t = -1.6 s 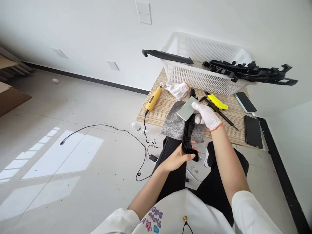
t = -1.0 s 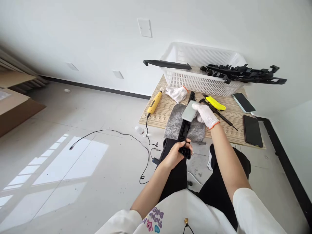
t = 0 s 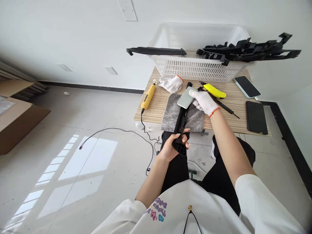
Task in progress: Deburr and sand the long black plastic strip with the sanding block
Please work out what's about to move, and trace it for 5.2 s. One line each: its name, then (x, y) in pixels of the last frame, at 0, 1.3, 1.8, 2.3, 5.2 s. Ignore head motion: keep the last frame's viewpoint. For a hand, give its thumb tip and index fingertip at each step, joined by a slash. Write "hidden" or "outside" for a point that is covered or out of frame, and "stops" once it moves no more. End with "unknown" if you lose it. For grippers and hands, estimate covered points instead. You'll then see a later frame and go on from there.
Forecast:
long black plastic strip: (182, 120) (185, 134) stops
grey-green sanding block: (187, 98) (197, 88) (193, 92) hidden (191, 89)
left hand: (180, 134)/(189, 128) (182, 151)/(192, 138) (183, 150)/(193, 137) (183, 149)/(192, 136) (186, 145)/(193, 136)
right hand: (185, 95)/(191, 102) (202, 83)/(197, 86) (199, 84)/(194, 86) unknown

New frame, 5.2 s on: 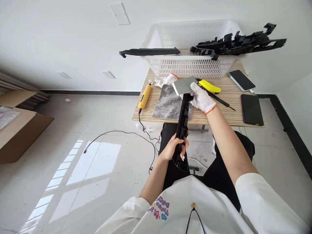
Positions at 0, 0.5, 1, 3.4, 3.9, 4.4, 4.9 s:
long black plastic strip: (182, 129) (182, 130) (182, 129) (182, 128) (178, 123) stops
grey-green sanding block: (185, 86) (183, 90) (184, 87) (186, 86) (181, 105) (178, 107) (175, 110)
right hand: (190, 82)/(186, 83) (190, 81)/(185, 84) (190, 82)/(184, 85) (192, 81)/(189, 81) (188, 103)/(187, 103) unknown

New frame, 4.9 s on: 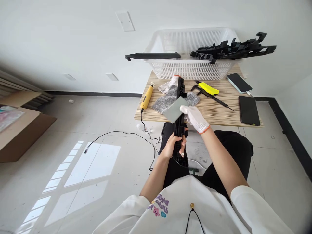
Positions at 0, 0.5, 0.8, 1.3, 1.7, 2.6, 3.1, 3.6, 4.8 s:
grey-green sanding block: (176, 110) (176, 105) (176, 104) (170, 110) (175, 102) (170, 111) (173, 110) (175, 106) (177, 104)
right hand: (180, 105)/(183, 109) (179, 105)/(182, 110) (179, 103)/(179, 107) (174, 105)/(176, 109) (177, 103)/(177, 108) (175, 105)/(179, 111) (175, 108)/(180, 113) (176, 107)/(178, 110) (178, 105)/(180, 109)

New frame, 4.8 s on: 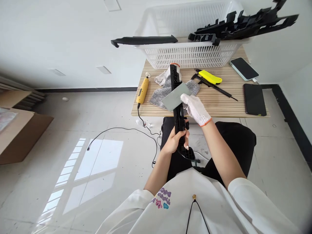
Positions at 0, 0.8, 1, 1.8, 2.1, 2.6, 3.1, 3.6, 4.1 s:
grey-green sanding block: (176, 97) (172, 105) (173, 103) (206, 95) (185, 108) (188, 105) (185, 106) (185, 107) (176, 110)
left hand: (186, 131)/(187, 121) (186, 131)/(187, 119) (187, 131)/(187, 119) (186, 131)/(188, 120) (187, 132)/(188, 129) (186, 131)/(187, 127) (188, 132)/(189, 129) (187, 132)/(190, 124) (188, 132)/(186, 132)
right hand: (178, 97)/(180, 102) (175, 102)/(176, 105) (176, 100)/(178, 104) (210, 89)/(202, 89) (183, 108)/(181, 100) (187, 117)/(186, 105) (188, 117)/(188, 116) (192, 110)/(190, 103) (180, 111)/(182, 114)

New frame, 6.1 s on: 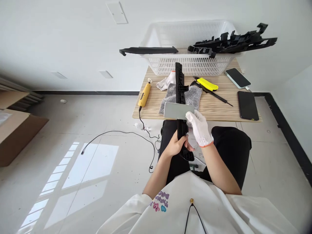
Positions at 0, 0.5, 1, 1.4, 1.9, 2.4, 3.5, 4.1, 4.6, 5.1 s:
long black plastic strip: (181, 112) (179, 110) (180, 110) (177, 112) (175, 112) (174, 113) (177, 110) (174, 112) stops
grey-green sanding block: (178, 111) (176, 116) (176, 117) (163, 125) (160, 127) (158, 130) (169, 115) (163, 130) (161, 130) (165, 126)
right hand: (179, 119)/(179, 123) (180, 121)/(182, 125) (181, 122)/(184, 125) (173, 123)/(178, 128) (170, 123)/(175, 127) (169, 125)/(174, 129) (173, 120)/(178, 125) (172, 123)/(178, 127) (174, 123)/(178, 127) unknown

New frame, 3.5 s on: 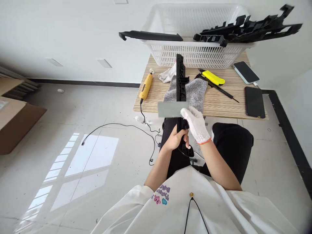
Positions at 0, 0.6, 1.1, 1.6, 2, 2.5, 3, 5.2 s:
grey-green sanding block: (173, 109) (167, 124) (165, 124) (168, 120) (171, 117) (171, 116) (174, 113) (168, 126)

